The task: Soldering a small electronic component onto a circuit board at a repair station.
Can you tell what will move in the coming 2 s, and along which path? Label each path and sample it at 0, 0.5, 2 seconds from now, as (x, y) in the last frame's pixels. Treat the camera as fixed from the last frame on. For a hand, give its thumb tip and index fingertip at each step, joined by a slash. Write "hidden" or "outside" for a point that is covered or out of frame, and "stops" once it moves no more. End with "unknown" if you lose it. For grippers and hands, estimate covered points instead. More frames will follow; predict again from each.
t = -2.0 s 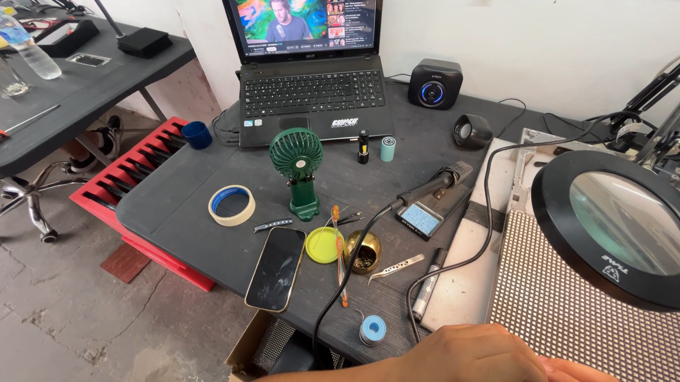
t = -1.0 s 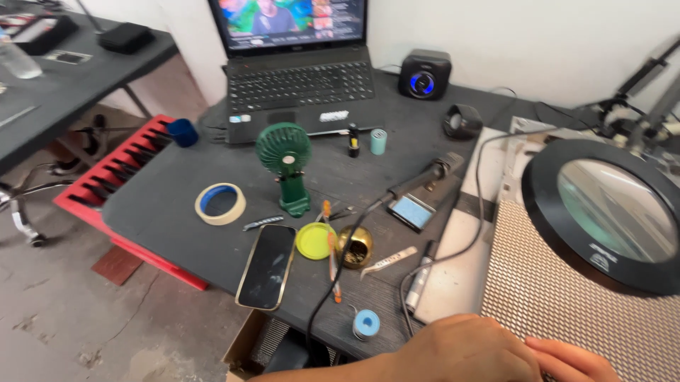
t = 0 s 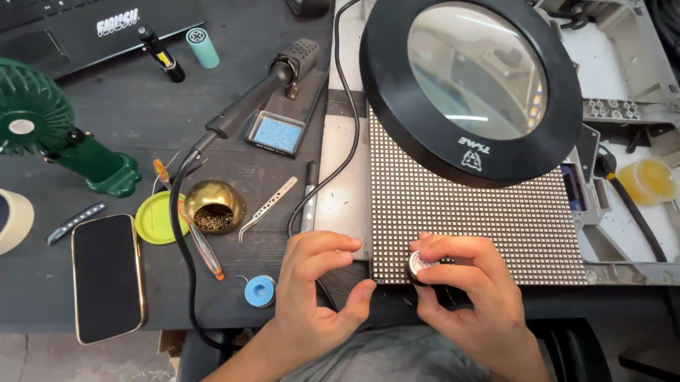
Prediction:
small black spool with red-and-white label: (422, 266) (409, 263) (414, 252)
left hand: (367, 278)/(346, 259) (385, 294)/(359, 255) (398, 288)/(394, 269)
right hand: (418, 279)/(421, 275) (425, 273)/(416, 276) (441, 254)/(421, 254)

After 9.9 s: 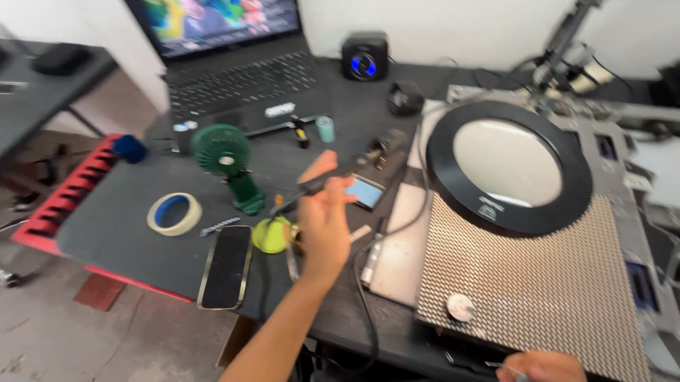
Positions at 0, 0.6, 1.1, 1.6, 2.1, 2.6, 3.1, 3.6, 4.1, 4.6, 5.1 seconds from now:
black soldering iron: (324, 183) (317, 271) (301, 292) (300, 301) (305, 302) (307, 298) stops
blue solder wire spool: (520, 378) (476, 368) (460, 347) stops
left hand: (333, 181)/(336, 164) (302, 246)/(326, 237) (318, 250)/(323, 246) (323, 257)/(325, 258) (329, 255)/(333, 254) (332, 251)/(336, 251) (338, 246)/(335, 251) stops
right hand: (523, 364)/(508, 380) (448, 373)/(465, 342) (435, 347)/(454, 324) (435, 341)/(456, 320) (437, 336)/(457, 325) (442, 328)/(457, 325) stops

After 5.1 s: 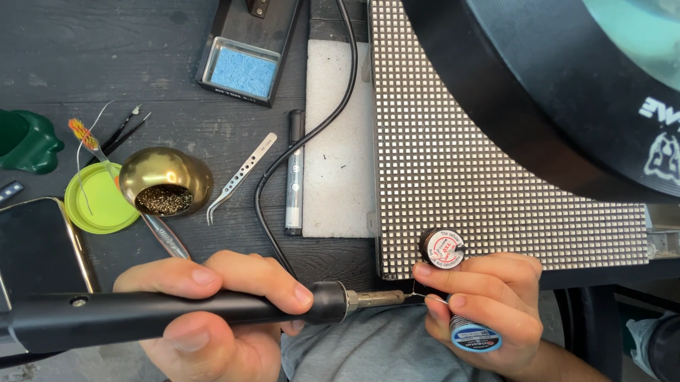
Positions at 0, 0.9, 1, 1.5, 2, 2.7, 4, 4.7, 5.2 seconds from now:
left hand: (184, 321)/(198, 280) (189, 320)/(202, 280) (188, 321)/(201, 281) (182, 326)/(197, 284) (177, 329)/(199, 287) (179, 325)/(197, 281) (181, 324)/(202, 283) (174, 325)/(199, 282) (162, 335)/(193, 286)

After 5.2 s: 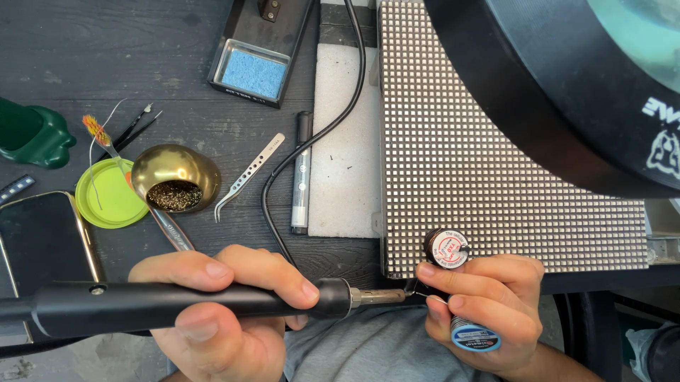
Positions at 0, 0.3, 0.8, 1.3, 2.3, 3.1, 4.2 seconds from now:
black soldering iron: (216, 300) (213, 302) (224, 254) (234, 230) (232, 230) (231, 232) (228, 235)
left hand: (191, 314)/(213, 274) (195, 315)/(211, 279) (219, 241)/(228, 227) (218, 203)/(248, 195) (217, 209)/(246, 194) (219, 209)/(246, 194) (213, 211)/(241, 196)

